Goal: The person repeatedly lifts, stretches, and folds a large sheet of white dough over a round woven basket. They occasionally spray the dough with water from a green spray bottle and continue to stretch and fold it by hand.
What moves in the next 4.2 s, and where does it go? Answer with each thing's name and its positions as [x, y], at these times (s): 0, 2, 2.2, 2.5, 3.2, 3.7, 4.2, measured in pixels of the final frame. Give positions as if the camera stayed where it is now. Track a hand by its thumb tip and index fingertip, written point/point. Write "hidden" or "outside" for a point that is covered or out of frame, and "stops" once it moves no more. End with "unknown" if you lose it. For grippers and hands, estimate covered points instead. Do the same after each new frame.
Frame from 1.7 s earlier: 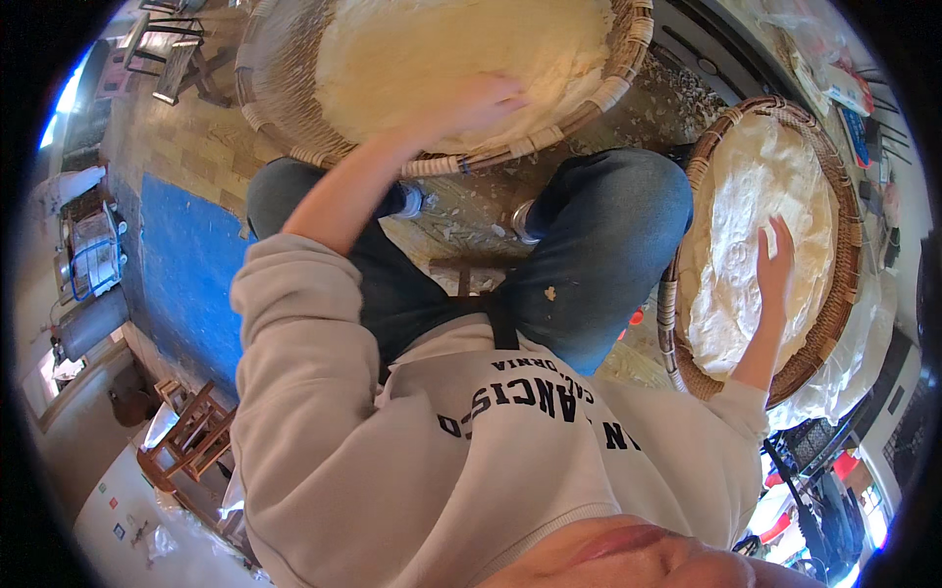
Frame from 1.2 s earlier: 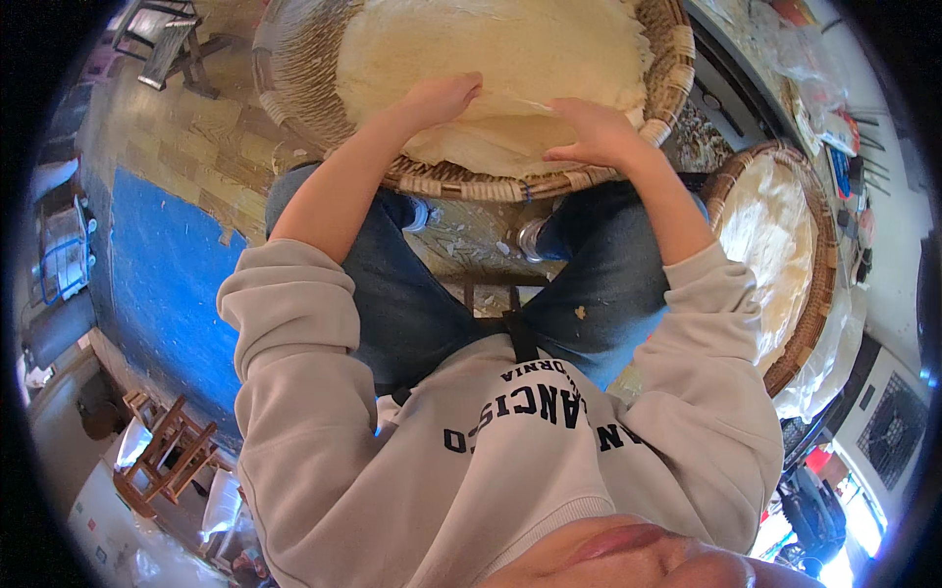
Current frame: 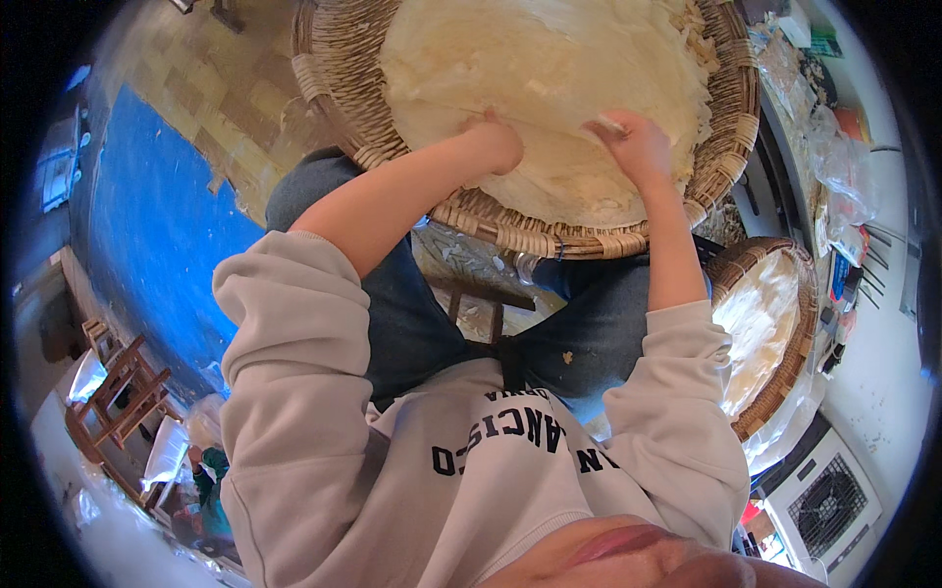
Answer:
thin white dough sheet: [545, 76] [788, 287] [822, 413] [753, 395] [735, 363] stops
thin white dough sheet: hidden [597, 102] [597, 102] [597, 102] [597, 102] [597, 102] [552, 96]
left hand: [490, 161]/[499, 150] [827, 252]/[838, 234] [818, 347]/[825, 341] [717, 362]/[729, 372] [641, 386]/[664, 373] [695, 352]/[709, 341] [566, 144]/[555, 136]

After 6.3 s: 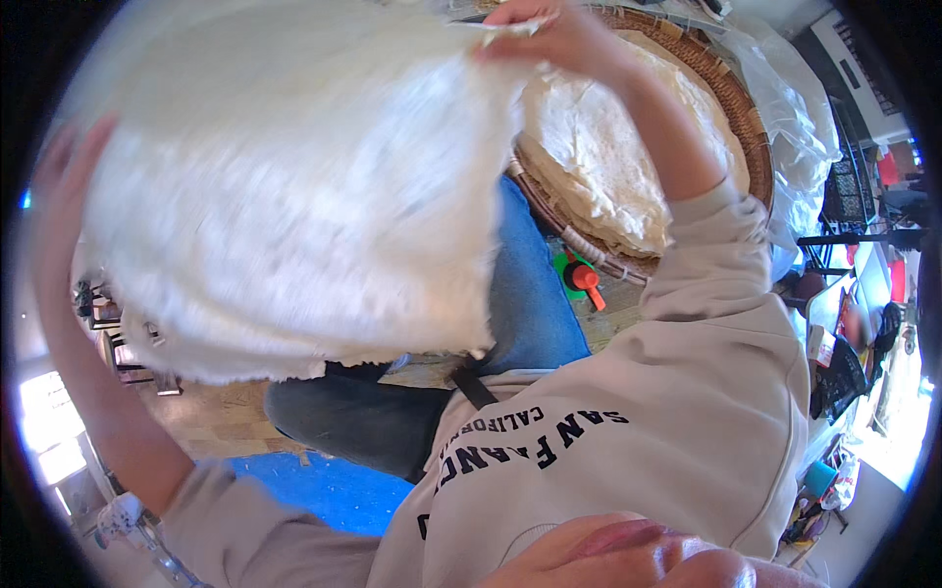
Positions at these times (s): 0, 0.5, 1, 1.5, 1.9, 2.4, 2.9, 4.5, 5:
thin white dough sheet: [302, 184] [680, 22] [627, 127] [591, 120] stops
thin white dough sheet: hidden [329, 193] [329, 193] [329, 193] [329, 193] [320, 233] [302, 236] [295, 217] [318, 131]
left hand: [109, 115]/[89, 123] [552, 29]/[548, 30] [576, 179]/[568, 157] [596, 189]/[562, 134] [460, 159]/[459, 146] [342, 260]/[341, 258] [332, 247]/[328, 243] unknown
right hand: [497, 50]/[483, 38] [793, 64]/[781, 42] [719, 186]/[704, 172] [683, 160]/[700, 144] [684, 138]/[689, 126] [384, 222]/[377, 216] [377, 260]/[372, 249] outside [546, 285]/[489, 225]

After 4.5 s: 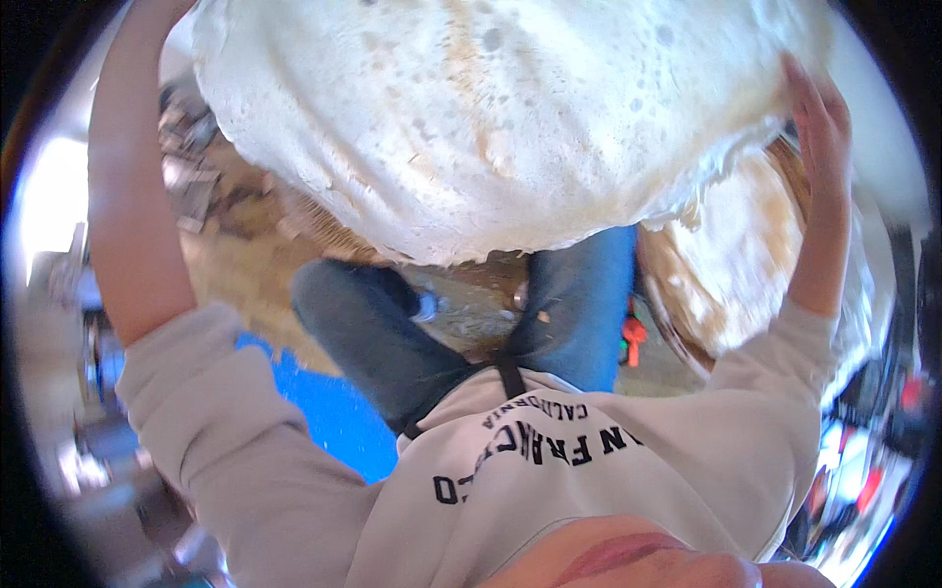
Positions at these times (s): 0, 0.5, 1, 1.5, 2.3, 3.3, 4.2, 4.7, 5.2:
thin white dough sheet: [493, 118] [553, 72] [586, 228] [612, 225] [834, 218] [720, 216] stops
left hand: outside [480, 21]/[463, 11] [507, 199]/[505, 199] [402, 136]/[414, 126] [760, 106]/[760, 108] [696, 324]/[721, 300] [698, 300]/[718, 289] [693, 315]/[715, 294] [523, 183]/[525, 178]
right hand: [784, 70]/[771, 63] [706, 273]/[710, 207] [695, 289]/[660, 288] [790, 293]/[780, 271] [882, 265]/[883, 256] [771, 217]/[789, 218] [734, 169]/[748, 160] [757, 289]/[777, 292] [696, 316]/[696, 305]

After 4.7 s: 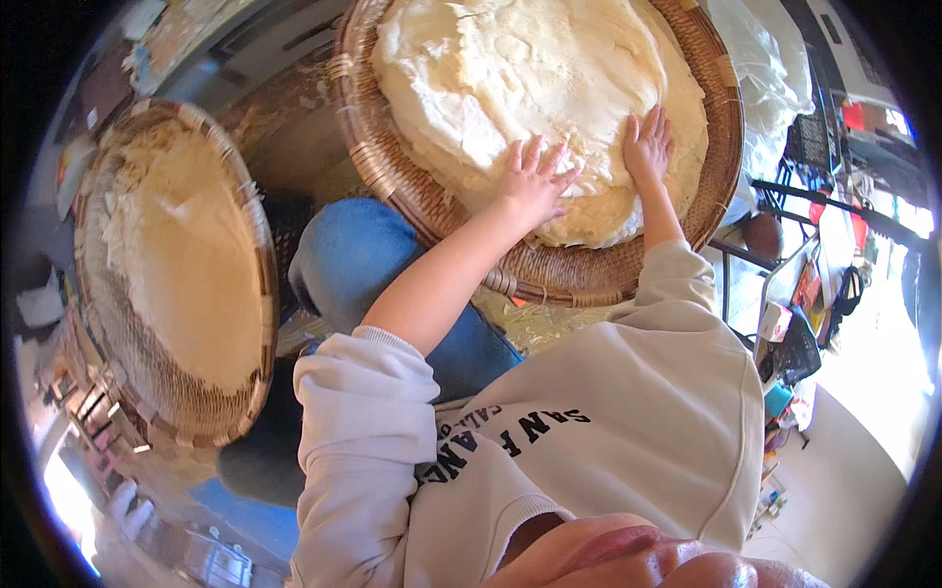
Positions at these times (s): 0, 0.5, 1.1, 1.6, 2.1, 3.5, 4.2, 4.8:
thin white dough sheet: [188, 265] [188, 265] [213, 255] [218, 253] [227, 256] [207, 260] [186, 298] [110, 478]
left hand: [561, 212]/[578, 168] [264, 267]/[262, 254] [271, 195]/[237, 204] [281, 222]/[257, 225] [198, 286]/[211, 283] [193, 292]/[181, 282] [118, 358]/[99, 362] unknown
right hand: [631, 119]/[660, 107] [559, 238]/[552, 227] [270, 282]/[257, 269] [240, 184]/[244, 162] [223, 224]/[225, 210] [203, 262]/[202, 237] [252, 227]/[254, 224] [145, 328]/[115, 272]

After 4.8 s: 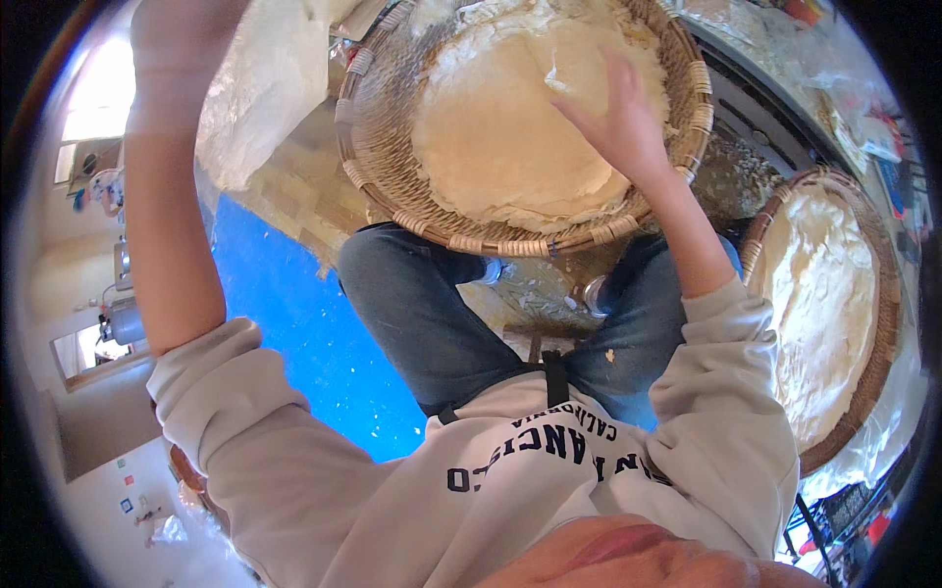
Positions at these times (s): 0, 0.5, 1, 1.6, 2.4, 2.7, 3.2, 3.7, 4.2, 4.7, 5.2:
thin white dough sheet: [265, 81] [542, 198] [831, 483] [845, 321] [799, 342] stops
green spray bottle with orange nozzle: [686, 388] [686, 388] [686, 388] [686, 388] [686, 388] [686, 388] [686, 388] [682, 512] [717, 539] [729, 527] [670, 466]

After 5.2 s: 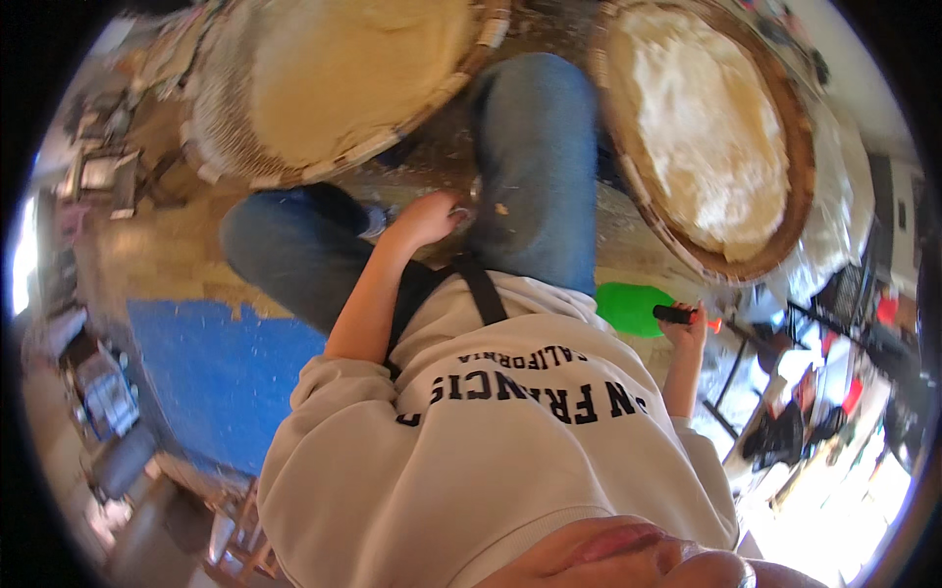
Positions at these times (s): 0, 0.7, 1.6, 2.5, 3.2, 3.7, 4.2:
thin white dough sheet: [361, 73] [363, 68] [307, 62] hidden [374, 45] [831, 94] [701, 121]
green spray bottle with orange nozzle: [643, 310] [633, 254] stops
left hand: [464, 213]/[459, 206] [443, 44]/[419, 48] [194, 74]/[199, 68] unknown
right hand: [701, 299]/[692, 305] [636, 278]/[633, 288] [589, 311]/[592, 306] [620, 199]/[629, 200] [699, 79]/[690, 55] [878, 215]/[887, 193] [710, 168]/[711, 162]

